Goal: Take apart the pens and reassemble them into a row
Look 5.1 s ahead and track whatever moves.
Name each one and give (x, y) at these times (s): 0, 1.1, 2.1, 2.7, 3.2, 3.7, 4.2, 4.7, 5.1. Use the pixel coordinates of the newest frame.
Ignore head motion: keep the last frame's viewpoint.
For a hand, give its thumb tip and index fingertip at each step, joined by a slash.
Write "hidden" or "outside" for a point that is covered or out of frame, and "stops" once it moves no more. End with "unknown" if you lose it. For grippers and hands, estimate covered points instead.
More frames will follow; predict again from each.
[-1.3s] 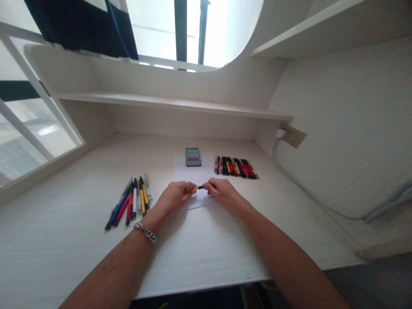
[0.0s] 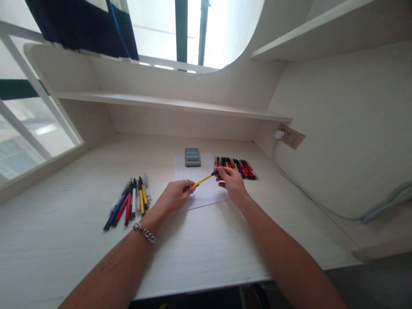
yellow pen with black grip: (204, 179) (236, 160) (257, 170) stops
left hand: (194, 188)/(197, 187) (194, 194)/(198, 189) (194, 193)/(198, 190) (195, 194)/(199, 190) (195, 193)/(198, 190) (185, 183)/(186, 184) (150, 187)/(144, 193) (151, 189)/(146, 191) (156, 186)/(152, 188)
right hand: (218, 167)/(216, 171) (232, 166)/(230, 164) (259, 172)/(259, 172) (258, 172)/(257, 173) (258, 171)/(258, 175) (209, 188)/(209, 191) (203, 191)/(201, 192) stops

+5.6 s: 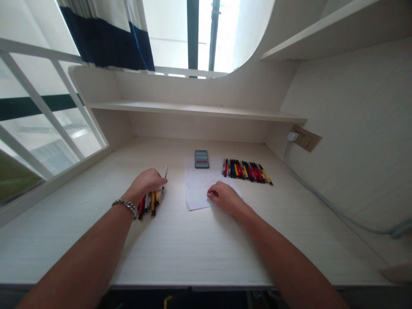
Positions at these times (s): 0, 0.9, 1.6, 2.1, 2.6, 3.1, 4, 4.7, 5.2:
clear pen barrel: (164, 179) (205, 187) (203, 187) (205, 185) stops
left hand: (167, 181)/(161, 187) (200, 188)/(201, 190) (192, 184)/(196, 184) (203, 185)/(204, 185) (204, 189)/(206, 188) (205, 188)/(206, 191) (204, 188)/(207, 188) (204, 188)/(209, 185) (202, 189)/(207, 189)
right hand: (209, 194)/(208, 195) (230, 180)/(228, 182) (217, 186)/(215, 184) (218, 185)/(215, 184) (215, 184)/(217, 196) (212, 189)/(212, 186) (216, 183)/(215, 188) (216, 182)/(214, 184) (215, 183)/(215, 190)

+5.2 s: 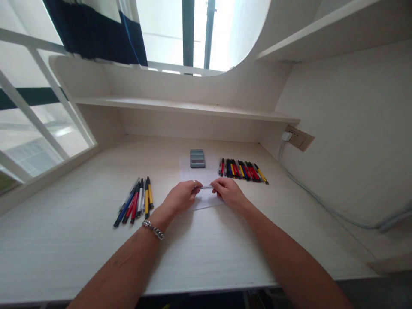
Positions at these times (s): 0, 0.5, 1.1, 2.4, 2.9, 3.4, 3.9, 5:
clear pen barrel: (203, 187) (203, 187) (193, 187) (192, 184) (188, 182) (189, 183) (188, 183) (191, 186)
clear pen tip section: hidden hidden (218, 183) (213, 183) (210, 179) (203, 183) hidden hidden
thin black ink refill: hidden hidden (203, 185) (200, 180) (195, 179) (196, 179) (196, 179) (203, 183)
left hand: (198, 190)/(203, 189) (197, 189)/(204, 186) (191, 189)/(198, 187) (198, 185)/(199, 187) (193, 184)/(194, 186) (194, 184)/(195, 186) (194, 184)/(194, 186) (196, 188)/(197, 188)
right hand: (212, 183)/(211, 190) (212, 187)/(210, 184) (217, 186)/(216, 182) (212, 185)/(211, 182) (206, 179)/(205, 177) (200, 186)/(197, 183) (207, 183)/(205, 182) (211, 182)/(208, 182)

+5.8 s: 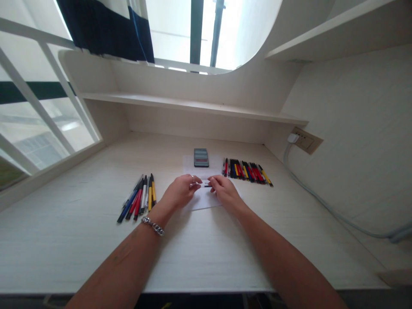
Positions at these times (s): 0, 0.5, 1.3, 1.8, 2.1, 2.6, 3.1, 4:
clear pen barrel: (196, 184) (199, 190) (195, 184) (199, 187) (198, 185) (197, 182) (189, 177) (205, 182)
left hand: (199, 185)/(202, 184) (203, 193)/(210, 188) (197, 187)/(201, 181) (206, 191)/(208, 182) (206, 189)/(207, 176) (205, 182)/(205, 175) (199, 178)/(197, 174) (206, 187)/(205, 181)
right hand: (210, 179)/(207, 181) (204, 184)/(202, 189) (211, 187)/(206, 183) (205, 183)/(203, 186) (205, 184)/(204, 187) (205, 186)/(203, 187) (211, 192)/(205, 186) (213, 184)/(209, 183)

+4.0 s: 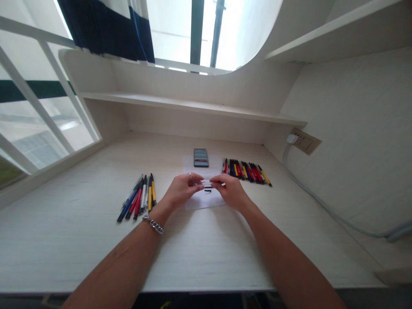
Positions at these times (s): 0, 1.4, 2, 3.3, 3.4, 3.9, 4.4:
clear pen barrel: (205, 182) (206, 196) (205, 183) (202, 187) (202, 187) (195, 183) (200, 183)
small black pen clicker: (208, 191) (208, 191) (208, 191) (208, 191) (208, 191) (209, 190) (213, 179)
left hand: (205, 186)/(205, 180) (198, 187)/(200, 187) (205, 189)/(206, 187) (204, 192)/(206, 188) (205, 192)/(207, 188) (204, 183)/(203, 181) (204, 188)/(206, 184)
right hand: (213, 184)/(209, 183) (216, 198)/(214, 193) (213, 188)/(209, 183) (212, 186)/(207, 184) (210, 186)/(206, 184) (211, 192)/(209, 190) (217, 180)/(214, 178)

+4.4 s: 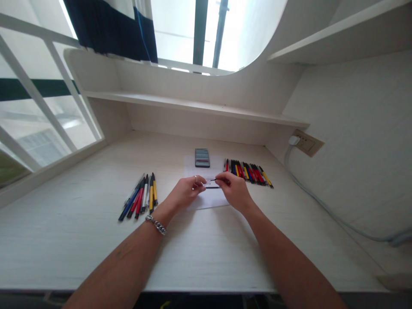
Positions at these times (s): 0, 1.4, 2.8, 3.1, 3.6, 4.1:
thin black ink refill: (213, 188) (214, 185) (215, 183) (209, 186) (203, 172) (206, 172)
right hand: (218, 181)/(215, 179) (219, 186)/(218, 187) (220, 182)/(215, 183) (216, 184)/(212, 183) (223, 173)/(219, 175) (212, 183)/(211, 184)

